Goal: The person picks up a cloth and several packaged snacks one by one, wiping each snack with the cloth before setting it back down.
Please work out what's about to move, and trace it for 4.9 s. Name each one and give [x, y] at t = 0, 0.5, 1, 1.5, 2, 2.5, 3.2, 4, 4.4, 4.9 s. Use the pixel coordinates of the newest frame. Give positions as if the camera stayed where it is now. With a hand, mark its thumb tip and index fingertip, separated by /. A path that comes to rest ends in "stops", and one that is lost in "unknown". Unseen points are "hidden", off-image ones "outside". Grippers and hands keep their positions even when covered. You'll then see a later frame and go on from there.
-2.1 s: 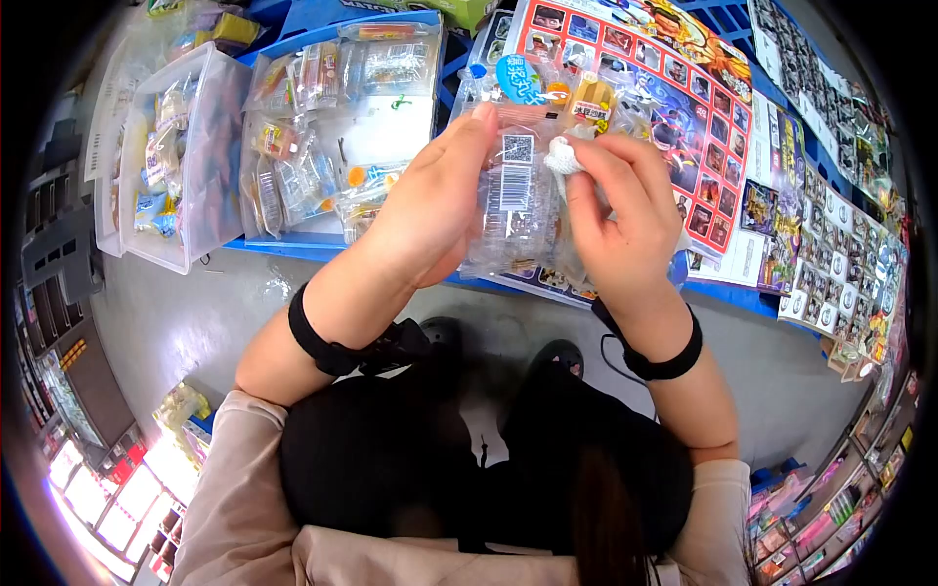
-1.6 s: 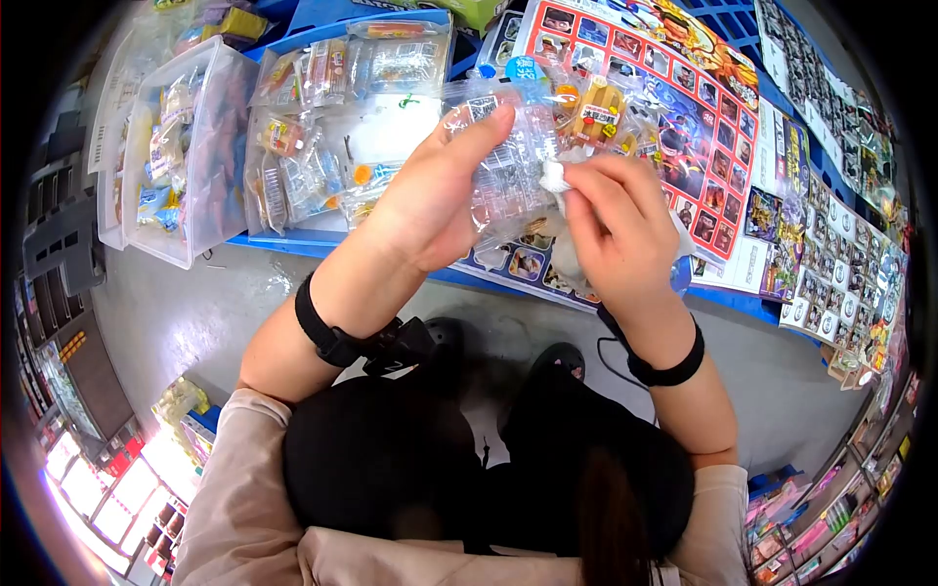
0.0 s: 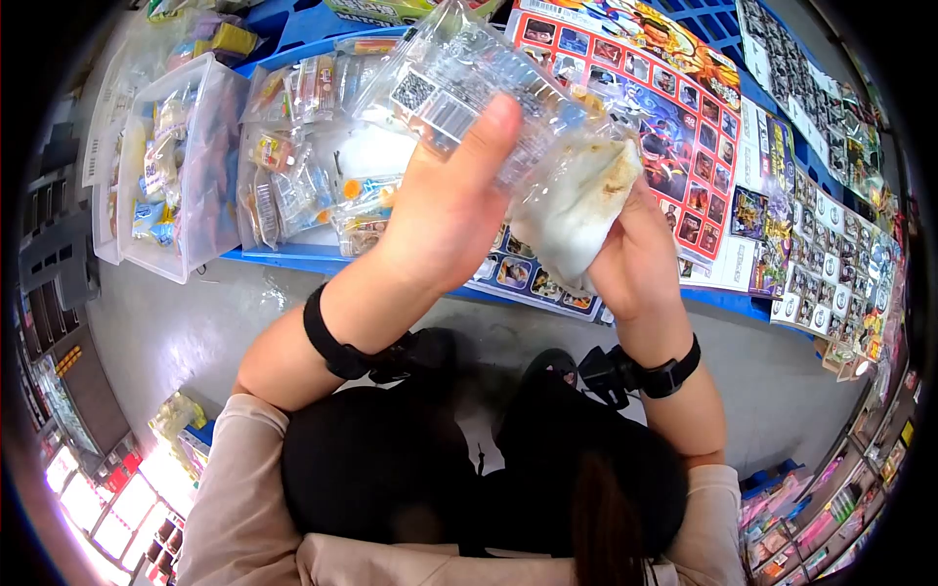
stained white cloth: [575, 205] [566, 214] [580, 215] [606, 198] [588, 215] [640, 191] [618, 208] [668, 236] [565, 203] [517, 211]
clear snack packet with blue label: [462, 95] [507, 112] [509, 127] [495, 127] [525, 139] [523, 193] [540, 178] [521, 168] [509, 121] [532, 157]
left hand: [499, 90]/[528, 70] [571, 170]/[559, 129] [573, 208]/[563, 151] [548, 197]/[544, 160] [575, 207]/[569, 173] [528, 264]/[540, 217] [520, 234]/[526, 136] [485, 223]/[518, 115] [450, 120]/[536, 123] [513, 167]/[557, 162]
right hand: [614, 166]/[597, 143] [583, 167]/[594, 155] [605, 167]/[616, 155] [650, 161]/[612, 136] [600, 185]/[576, 170] [655, 179]/[642, 144] [635, 161]/[620, 138] [694, 271]/[699, 195] [514, 268]/[485, 222] [516, 205]/[533, 118]

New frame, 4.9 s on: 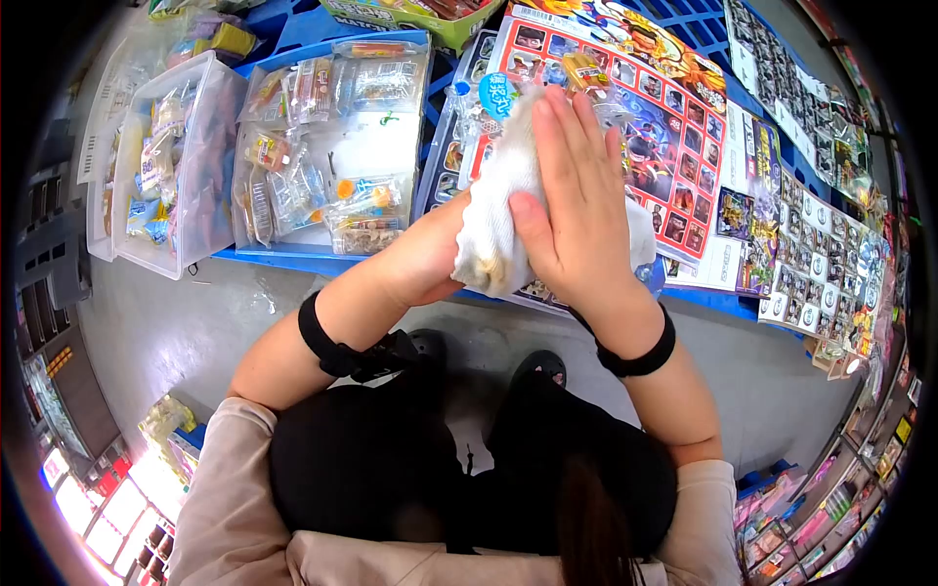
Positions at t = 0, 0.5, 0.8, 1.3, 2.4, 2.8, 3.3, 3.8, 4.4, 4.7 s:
stained white cloth: [506, 205] [544, 214] [562, 218] [550, 179] [542, 184] [596, 196] [562, 183] [608, 202] [584, 205] [550, 224]
clear snack packet with blue label: [521, 155] [540, 189] [550, 207] hidden [515, 228] [494, 184] [509, 232] [488, 207] [483, 137] [472, 126]
left hand: [502, 163]/[545, 160] [548, 234]/[562, 194] [537, 228]/[574, 183] [523, 202]/[528, 164] [506, 211]/[502, 205] [495, 278]/[490, 282] [482, 205]/[479, 140] [478, 204]/[466, 193] [448, 115]/[473, 107] [426, 85]/[463, 78]
right hand: [505, 200]/[521, 117] [586, 152]/[553, 135] [597, 140]/[553, 140] [560, 205]/[556, 187] [566, 227]/[557, 207] [639, 186]/[604, 162] [558, 216]/[554, 181] [679, 156]/[672, 144] [495, 195]/[481, 164] [505, 294]/[479, 281]

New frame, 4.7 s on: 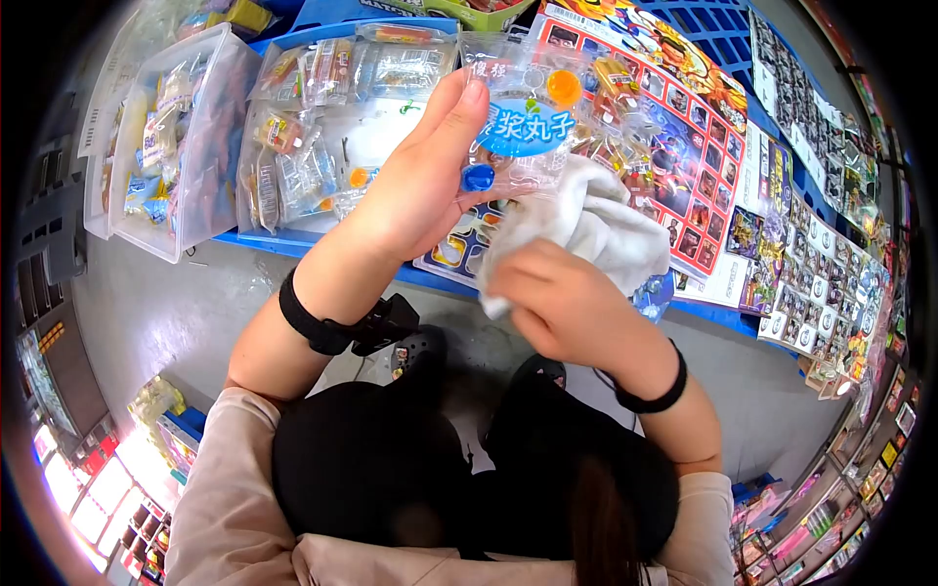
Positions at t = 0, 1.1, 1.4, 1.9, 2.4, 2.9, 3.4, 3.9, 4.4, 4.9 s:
stained white cloth: [579, 234] [682, 209] [592, 164] [526, 217] [660, 215] [597, 298] [593, 299] [582, 291] [606, 205] [564, 196]
clear snack packet with blue label: [520, 129] [562, 150] [552, 169] [577, 153] [561, 170] [625, 134] [583, 167] stops
small clear packet with orange snack: [380, 188] [380, 188] [380, 188] [380, 188] [380, 188] [380, 188] [384, 188] [393, 157] [580, 169] [574, 138]
left hand: [473, 78]/[505, 75] [488, 71]/[544, 65] [524, 109]/[557, 75] [511, 98]/[591, 113] [579, 170]/[578, 124] [639, 107]/[612, 80] [377, 187]/[368, 160] [378, 190]/[375, 166] [551, 215]/[584, 168] [561, 129]/[603, 121]
right hand: [527, 301]/[504, 287] [711, 198]/[736, 132] [562, 204]/[570, 141] [512, 265]/[489, 239] [685, 212]/[708, 167] [649, 325]/[654, 290] [651, 339]/[649, 303] [632, 315]/[624, 283] [616, 211]/[620, 150] [560, 227]/[550, 173]

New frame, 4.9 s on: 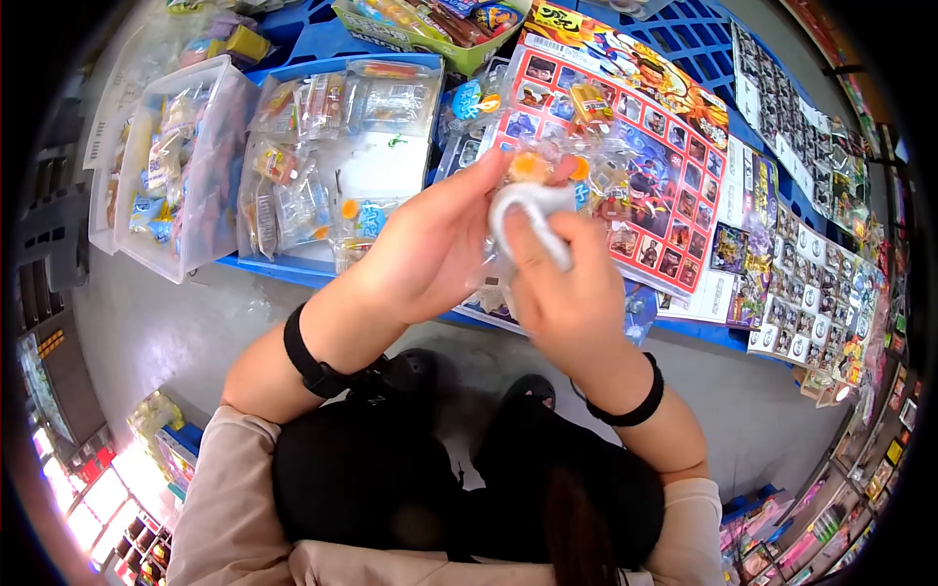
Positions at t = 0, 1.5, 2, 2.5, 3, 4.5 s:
stained white cloth: [528, 227] [541, 228] [502, 244] [558, 340] [545, 325] [554, 240]
small clear packet with orange snack: [525, 176] hidden [507, 165] [516, 138] stops
clear snack packet with blue label: [371, 218] [371, 218] [371, 218] [371, 219] [371, 220] [530, 240]
left hand: [516, 167]/[563, 153] [526, 189]/[556, 156] [489, 141]/[522, 121] [526, 113]/[525, 98] [365, 229]/[379, 190] [529, 157]/[566, 154]
right hand: [527, 255]/[512, 207] [552, 253]/[544, 188] [509, 276]/[494, 222] [615, 415]/[591, 382] [599, 387]/[564, 350] [582, 224]/[575, 164]

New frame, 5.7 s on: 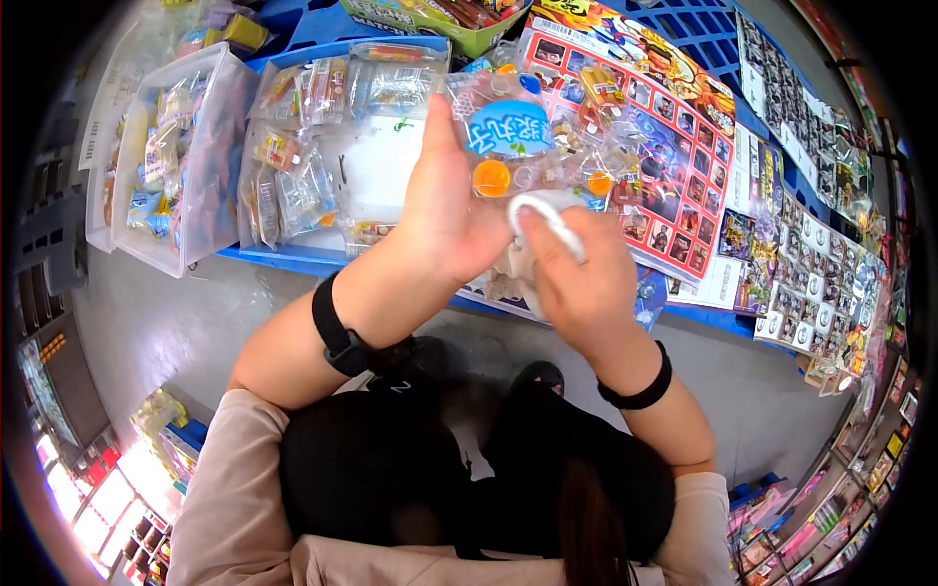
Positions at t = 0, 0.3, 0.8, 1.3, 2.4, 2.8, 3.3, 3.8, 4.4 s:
stained white cloth: [531, 242] [538, 250] [594, 246] [572, 212] [590, 251] [595, 255] [613, 270] [556, 225] [585, 229]
clear snack packet with blue label: [507, 132] [501, 122] [547, 163] [575, 172] [559, 219] [556, 196] [564, 248] [531, 233] [540, 245]
left hand: [438, 91]/[533, 94] [437, 84]/[518, 79] [472, 86]/[550, 88] [532, 140]/[577, 135] [560, 230]/[581, 173] [548, 212]/[575, 146] [552, 183]/[542, 130] [531, 163]/[547, 167] [524, 155]/[553, 164]
right hand: [541, 242]/[522, 207] [550, 236]/[538, 201] [639, 234]/[649, 182] [589, 235]/[563, 182] [608, 233]/[602, 191] [629, 221]/[631, 173] [625, 217]/[609, 186] [580, 243]/[574, 198] [608, 222]/[601, 186]

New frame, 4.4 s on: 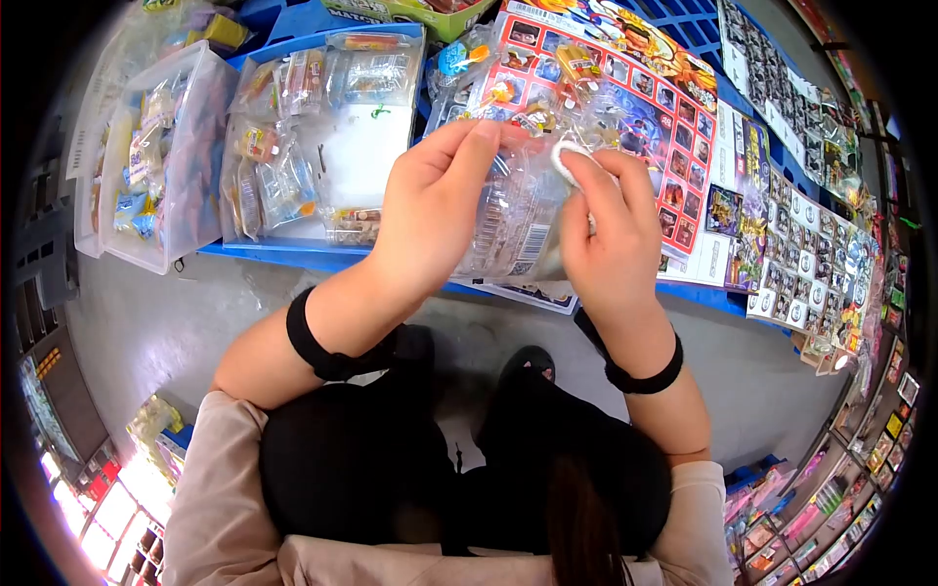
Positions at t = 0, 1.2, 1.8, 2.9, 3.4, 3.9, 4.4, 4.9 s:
stained white cloth: [561, 198] [521, 225] [472, 186] [526, 258] [518, 261] [542, 250] [569, 203] [554, 213]
clear snack packet with blue label: [513, 212] [543, 133] [502, 129] [540, 107] [519, 91] stops
clear snack packet with blue label: [286, 185] [286, 185] [286, 185] [286, 185] [286, 185] [338, 158] [521, 189] [522, 194]
left hand: [492, 123]/[524, 133] [516, 118]/[533, 93] [467, 92]/[540, 111] [569, 136]/[569, 65] [273, 194]/[301, 169] [311, 194]/[352, 100] [447, 104]/[545, 88] [507, 151]/[566, 125]
right hand: [586, 190]/[575, 153] [542, 203]/[524, 164] [490, 221]/[459, 183] [570, 252]/[550, 225] [556, 277]/[532, 253] [593, 243]/[586, 204] [573, 178]/[587, 130] [582, 184]/[577, 143]

